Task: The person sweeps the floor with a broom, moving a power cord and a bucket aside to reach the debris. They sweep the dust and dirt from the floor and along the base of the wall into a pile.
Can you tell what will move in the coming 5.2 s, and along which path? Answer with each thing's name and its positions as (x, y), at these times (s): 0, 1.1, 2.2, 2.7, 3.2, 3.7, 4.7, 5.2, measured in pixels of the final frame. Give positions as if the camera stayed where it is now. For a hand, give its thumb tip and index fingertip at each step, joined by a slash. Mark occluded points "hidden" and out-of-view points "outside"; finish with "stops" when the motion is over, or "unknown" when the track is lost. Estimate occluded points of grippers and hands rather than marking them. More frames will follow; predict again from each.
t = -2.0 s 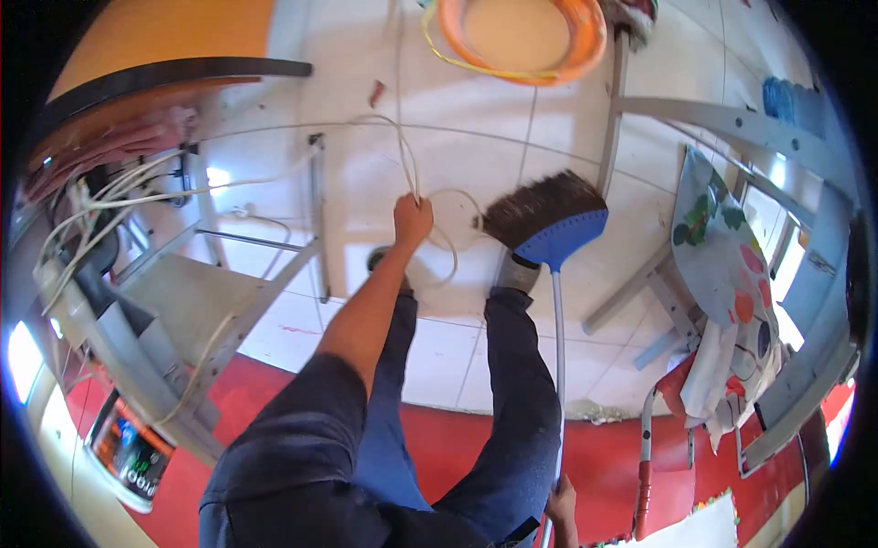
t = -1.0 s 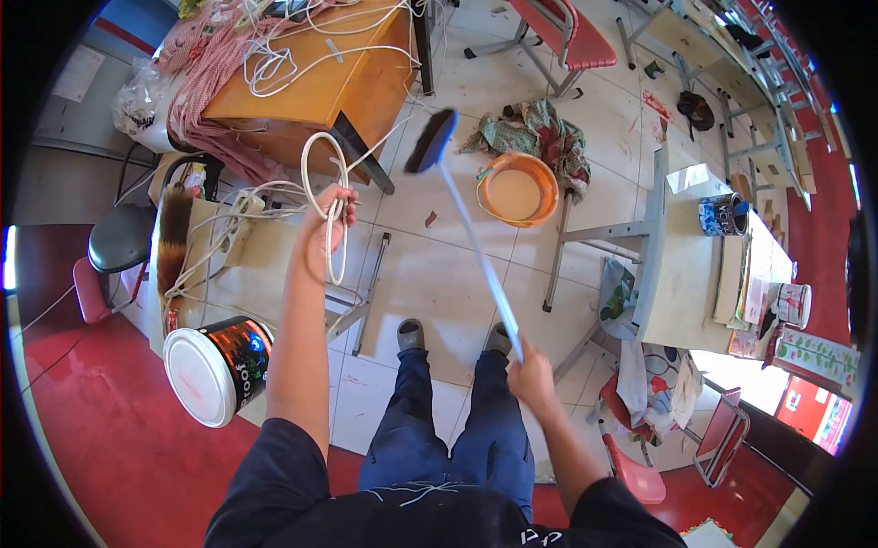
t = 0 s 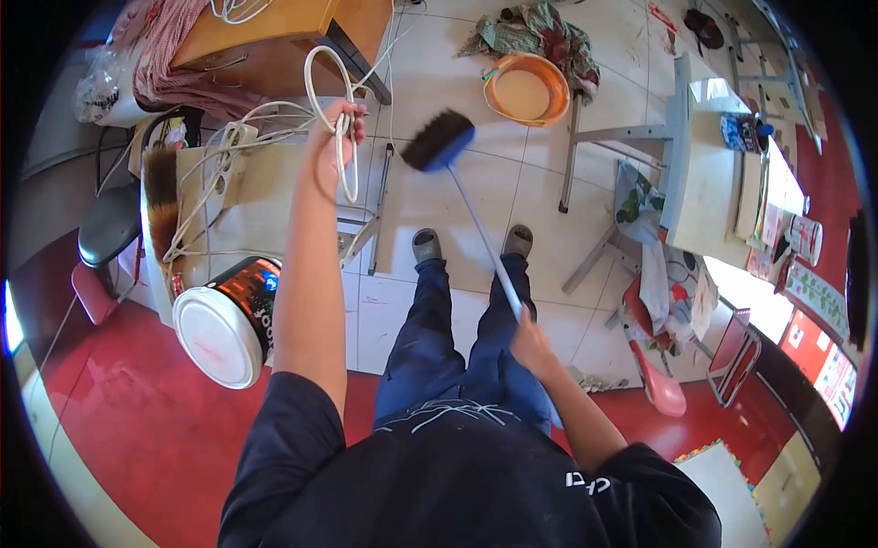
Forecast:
blue broom with black bristles: (483, 233) (528, 329) (521, 429) (560, 345) (491, 456) (399, 408) (490, 500) (457, 405)
white power cord: (338, 123) (368, 129) (441, 145) stops
left hand: (351, 104)/(355, 108) (414, 134)/(416, 140) (373, 359)/(365, 356) (378, 416)/(371, 406) (352, 404)/(348, 397) (275, 406)/(272, 400) (359, 417)/(354, 405) (336, 441)/(330, 430)
right hand: (522, 336)/(530, 306) (527, 427)/(536, 410) (500, 489)/(505, 479) (536, 377)/(534, 370) (467, 494)/(473, 486) (401, 438)/(402, 426) (468, 523)/(478, 513) (444, 438)/(446, 424)

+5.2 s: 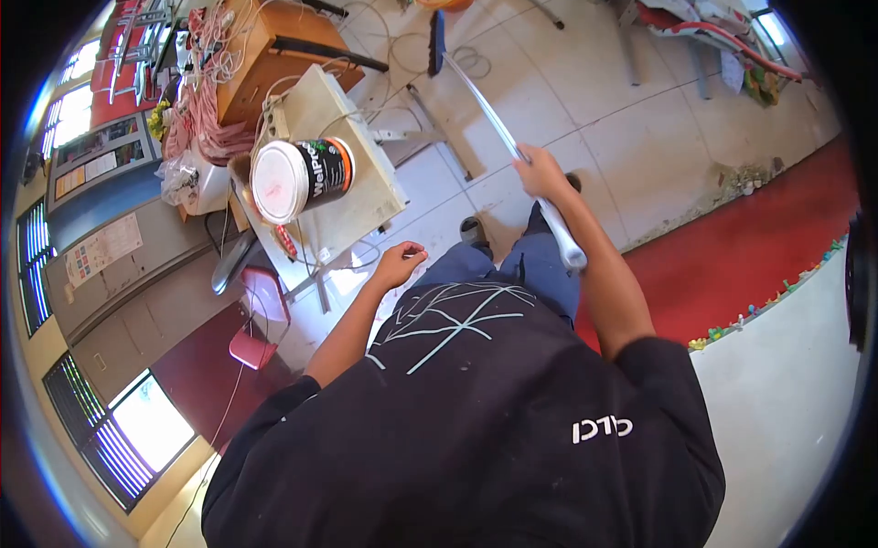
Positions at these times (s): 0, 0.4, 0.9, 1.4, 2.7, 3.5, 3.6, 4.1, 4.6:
blue broom with black bristles: (487, 110) (459, 229) (431, 319) (391, 296) (480, 252) (687, 1) outside (696, 5) outside
left hand: (425, 255)/(421, 253) (378, 289)/(378, 288) (378, 294)/(379, 292) (351, 304)/(352, 303) (498, 301)/(512, 291) (685, 38)/(673, 34) (669, 10)/(661, 9) (691, 50)/(683, 47) (646, 11)/(650, 10)
right hand: (520, 168)/(518, 157) (481, 276)/(483, 266) (447, 388)/(457, 360) (406, 319)/(404, 305) (487, 371)/(496, 348) (785, 86)/(788, 76) (761, 38)/(763, 30) unknown

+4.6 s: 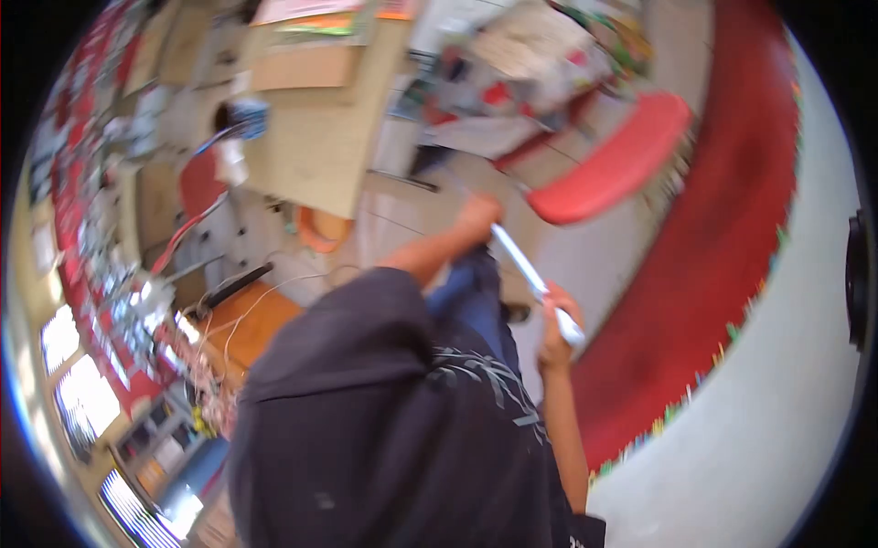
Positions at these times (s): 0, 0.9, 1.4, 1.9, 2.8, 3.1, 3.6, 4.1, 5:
blue broom with black bristles: (491, 223) (608, 407) (646, 398) (583, 508) (473, 494) (465, 476) (495, 508) (477, 480) (484, 509)
left hand: (491, 223)/(494, 219) (610, 391)/(602, 387) (637, 383)/(634, 375) (581, 511)/(580, 503) (508, 520)/(504, 515) (493, 502)/(491, 496) (512, 547)/(513, 539) (501, 499)/(499, 495) (489, 537)/(490, 533)
right hand: (556, 305)/(552, 307) (601, 494)/(601, 493) (607, 478)/(615, 481) (567, 492)/(587, 500) (466, 472)/(466, 469) (461, 456)/(462, 453) (504, 484)/(506, 483) (478, 455)/(476, 456) (488, 485)/(485, 483)

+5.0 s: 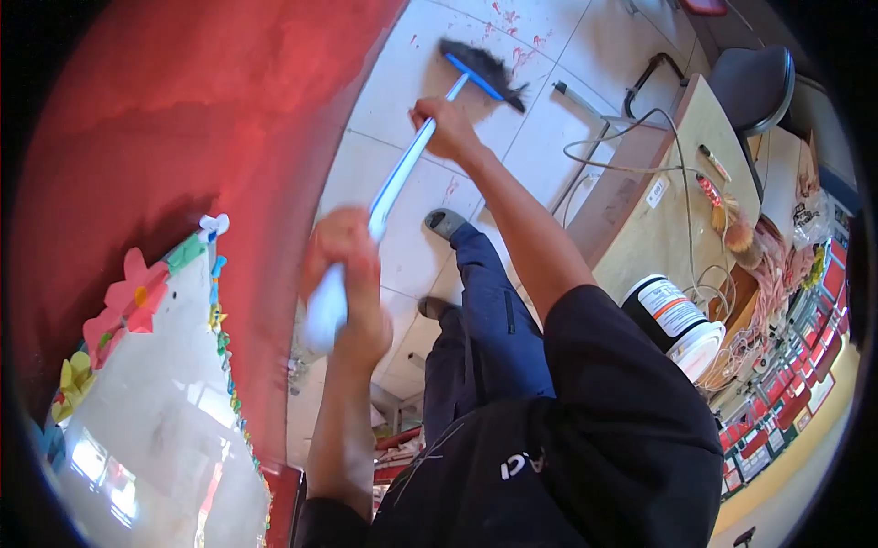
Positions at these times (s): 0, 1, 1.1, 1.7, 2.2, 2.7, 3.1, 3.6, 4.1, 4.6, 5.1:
blue broom with black bristles: (423, 137) (329, 285) (308, 361) (381, 271) (336, 453) (415, 418) (364, 479) (403, 456) (357, 507) (322, 399) (307, 463)
left hand: (357, 253)/(364, 262) (355, 434)/(344, 434) (313, 488)/(317, 480) (350, 369)/(351, 367) (355, 518)/(358, 514) (390, 477)/(394, 471) (397, 520)/(397, 526) (395, 504)/(398, 507) outside (313, 455)/(316, 455) (314, 505)/(317, 509)
right hand: (422, 120)/(431, 123) (340, 281)/(348, 280) (322, 353)/(327, 350) (396, 238)/(406, 232) (350, 429)/(346, 427) (430, 381)/(429, 373) (371, 458)/(370, 454) (410, 420)/(417, 416) (362, 476)/(361, 474) (346, 354)/(344, 346) (323, 440)/(320, 437)

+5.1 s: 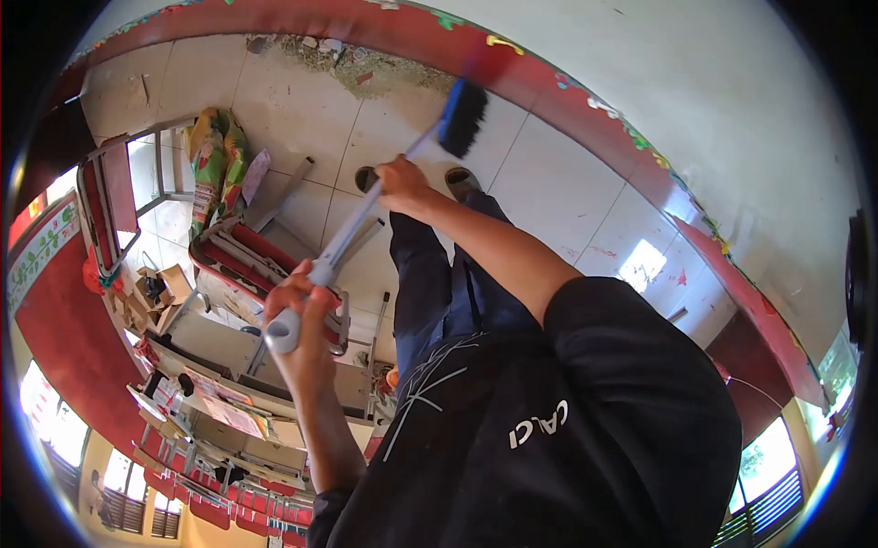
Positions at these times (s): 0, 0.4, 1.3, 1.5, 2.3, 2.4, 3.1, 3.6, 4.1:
blue broom with black bristles: (380, 188) (209, 145) (212, 164) (170, 198) (207, 246) (297, 265) (571, 227) (242, 184) (290, 184)
left hand: (320, 290)/(306, 304) (191, 241)/(183, 260) (216, 252)/(199, 275) (140, 337)/(131, 352) (194, 476)/(174, 453) (227, 519)/(201, 479) (564, 293)/(563, 288) (192, 412)/(197, 399) (186, 225)/(193, 237)
right hand: (384, 192)/(386, 183) (233, 148)/(232, 142) (234, 166)/(238, 160) (213, 194)/(215, 184) (243, 235)/(242, 223) (322, 247)/(318, 231) (543, 205)/(546, 200) (262, 173)/(272, 165) (339, 177)/(343, 169)

